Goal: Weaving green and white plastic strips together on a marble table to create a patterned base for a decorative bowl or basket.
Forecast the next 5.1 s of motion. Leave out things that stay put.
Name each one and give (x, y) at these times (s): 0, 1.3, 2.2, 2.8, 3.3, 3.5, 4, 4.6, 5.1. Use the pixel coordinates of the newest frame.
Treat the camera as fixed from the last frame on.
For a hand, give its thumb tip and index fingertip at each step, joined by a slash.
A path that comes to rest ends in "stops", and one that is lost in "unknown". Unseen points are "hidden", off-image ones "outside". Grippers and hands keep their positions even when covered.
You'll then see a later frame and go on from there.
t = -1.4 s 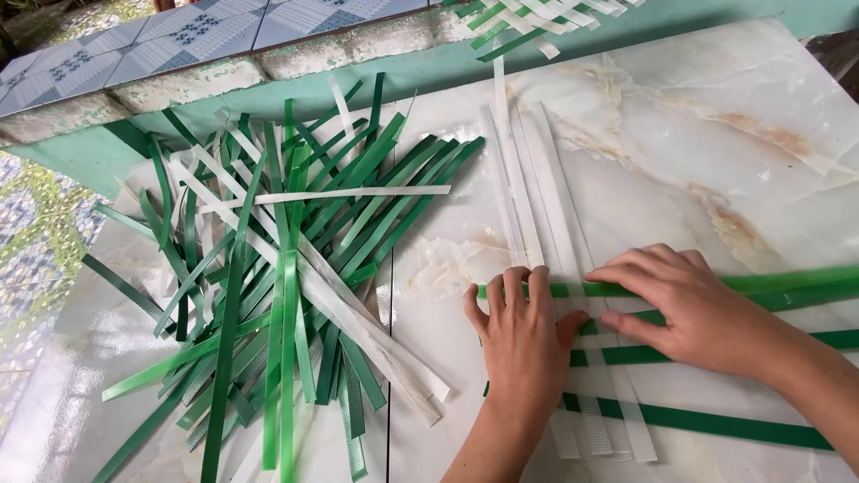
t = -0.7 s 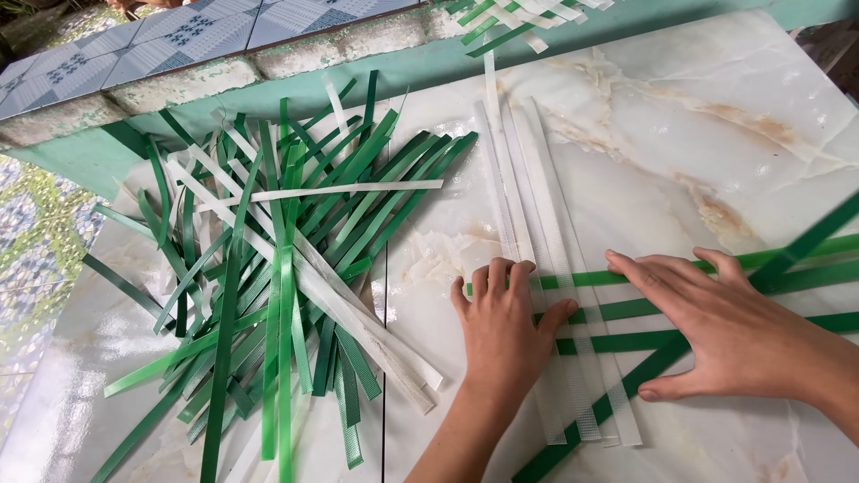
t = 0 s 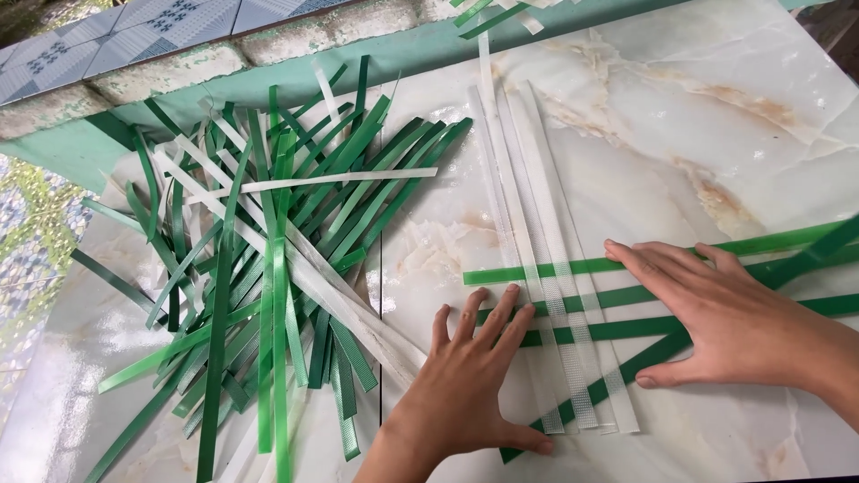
small weave of green and white plastic strips: (570, 315) (563, 322) (564, 325) stops
left hand: (555, 454)/(530, 307) (521, 377)/(503, 261) (524, 376)/(506, 269) (524, 371)/(512, 296) (530, 372)/(518, 309) (531, 367)/(518, 302) (534, 374)/(525, 294) (533, 391)/(522, 300) (533, 365)/(525, 300)
right hand: (634, 383)/(604, 247) (642, 377)/(609, 289) (645, 371)/(634, 305) (639, 373)/(635, 313) (630, 384)/(604, 320) (629, 381)/(600, 318) (624, 383)/(599, 325) (629, 383)/(606, 290) (633, 385)/(610, 297)

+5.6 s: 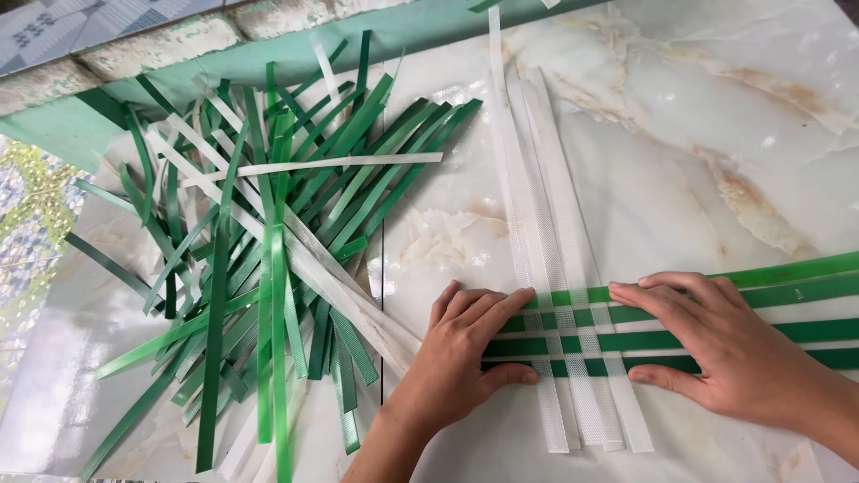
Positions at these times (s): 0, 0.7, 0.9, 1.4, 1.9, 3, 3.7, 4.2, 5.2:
small weave of green and white plastic strips: (570, 331) (571, 333) (571, 331) (571, 330) (571, 330) (591, 331) (583, 329) (606, 331) (586, 327)
left hand: (538, 372)/(530, 293) (540, 374)/(536, 295) (542, 381)/(513, 273) (542, 381)/(477, 263) (540, 375)/(520, 282) (511, 333)/(528, 287) (507, 317)/(518, 286) (555, 377)/(555, 301) (550, 371)/(553, 293)
right hand: (633, 378)/(611, 290) (631, 376)/(610, 294) (631, 375)/(611, 292) (631, 375)/(616, 289) (632, 375)/(617, 292) (635, 375)/(600, 295) (642, 372)/(611, 299) (640, 370)/(631, 263) (645, 376)/(638, 266)

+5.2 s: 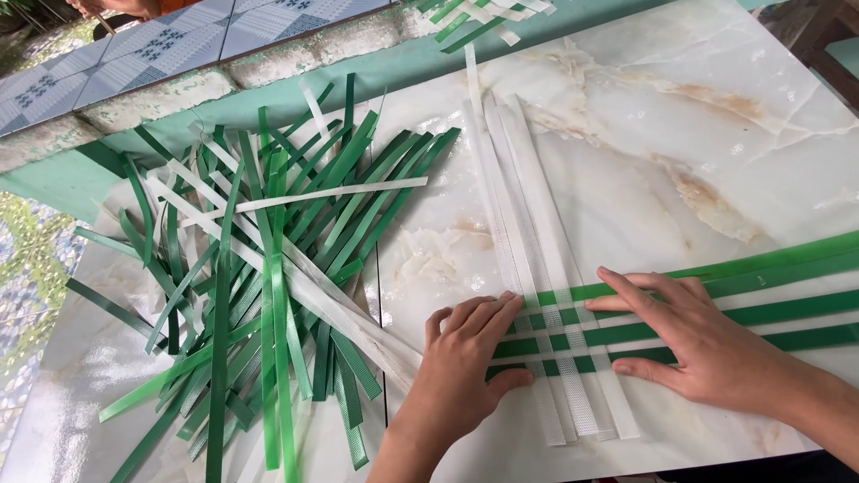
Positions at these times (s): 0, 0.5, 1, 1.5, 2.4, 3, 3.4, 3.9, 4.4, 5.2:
left hand: (528, 374)/(523, 301) (528, 374)/(521, 300) (522, 389)/(519, 305) (524, 393)/(519, 307) (525, 396)/(516, 301) (528, 402)/(511, 299) (528, 400)/(511, 299) (527, 399)/(512, 300) stops
right hand: (615, 371)/(596, 271) (611, 384)/(594, 274) (613, 385)/(591, 276) (628, 386)/(586, 286) (627, 377)/(592, 279) (624, 369)/(597, 276) (630, 369)/(599, 271) (628, 373)/(598, 271) (630, 371)/(599, 270) (630, 386)/(593, 273)

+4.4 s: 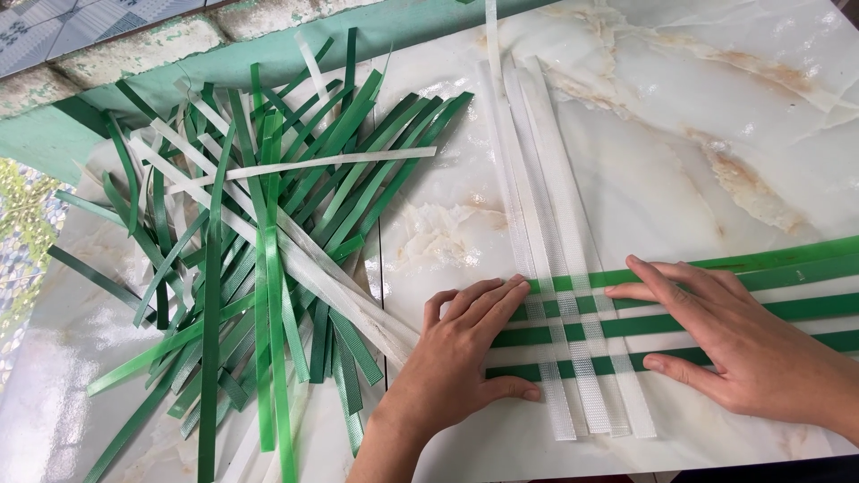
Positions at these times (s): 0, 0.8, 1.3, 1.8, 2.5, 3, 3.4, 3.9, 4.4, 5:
small weave of green and white plastic strips: (572, 319) (572, 321) (573, 324) (580, 329) (579, 338) stops
left hand: (542, 394)/(527, 284) (538, 387)/(527, 285) (541, 386)/(523, 281) (544, 389)/(532, 282) (541, 391)/(526, 297) (540, 405)/(522, 293) (539, 406)/(521, 295) (536, 406)/(519, 297) (542, 421)/(526, 312) (541, 427)/(517, 300)
right hand: (649, 364)/(624, 256) (649, 380)/(617, 260) (645, 367)/(623, 243) (647, 373)/(621, 255) (641, 375)/(617, 257) (641, 375)/(619, 255) (644, 380)/(613, 261) (652, 415)/(604, 271) (634, 369)/(607, 286) (643, 399)/(614, 286)

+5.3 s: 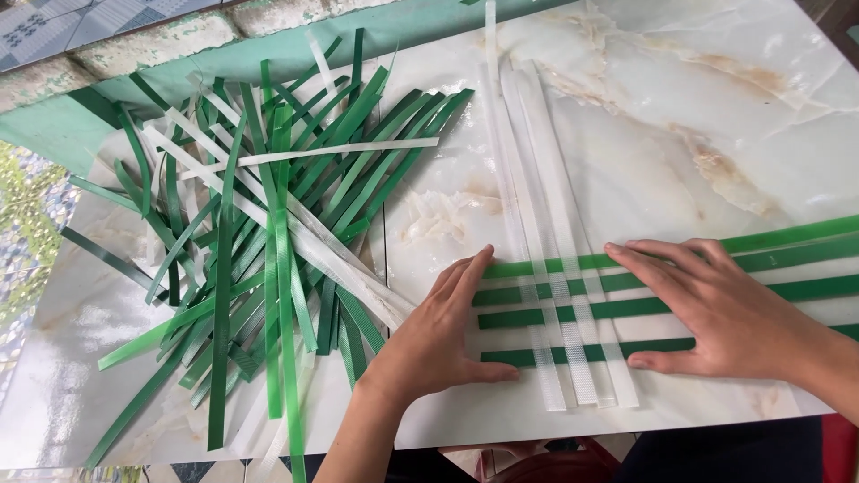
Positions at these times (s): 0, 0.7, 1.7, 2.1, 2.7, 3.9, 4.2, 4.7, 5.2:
left hand: (519, 377)/(490, 249) (517, 369)/(495, 255) (528, 368)/(502, 299) (528, 372)/(506, 302) (525, 364)/(507, 296) (539, 367)/(522, 273) (541, 368)/(522, 274) (535, 361)/(520, 275) (536, 357)/(518, 259)
right hand: (629, 367)/(609, 253) (629, 362)/(609, 256) (620, 352)/(608, 257) (621, 367)/(607, 258) (628, 347)/(614, 262) (620, 368)/(595, 258) (616, 368)/(592, 257) (630, 361)/(598, 254) (635, 346)/(609, 240)

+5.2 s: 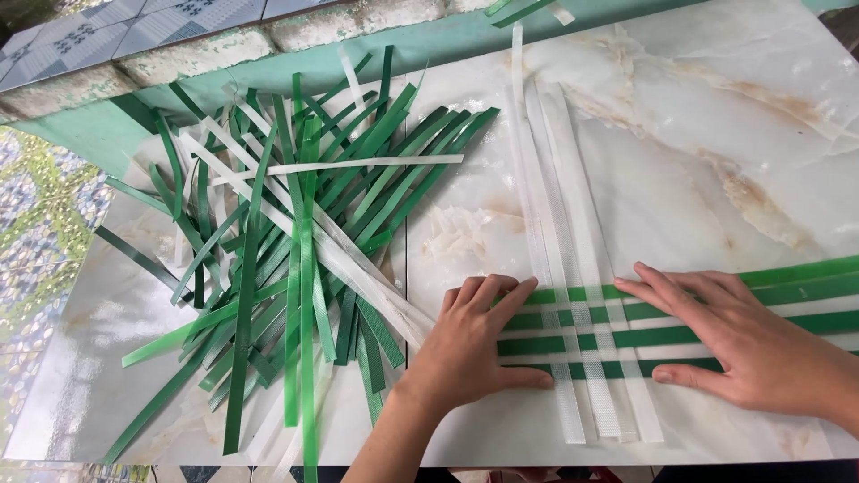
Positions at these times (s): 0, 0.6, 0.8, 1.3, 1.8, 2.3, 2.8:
right hand: (655, 377)/(630, 267) (641, 363)/(621, 273) (644, 365)/(625, 272) (643, 364)/(623, 273) (646, 362)/(622, 273) (651, 368)/(623, 279) (644, 365)/(614, 262)

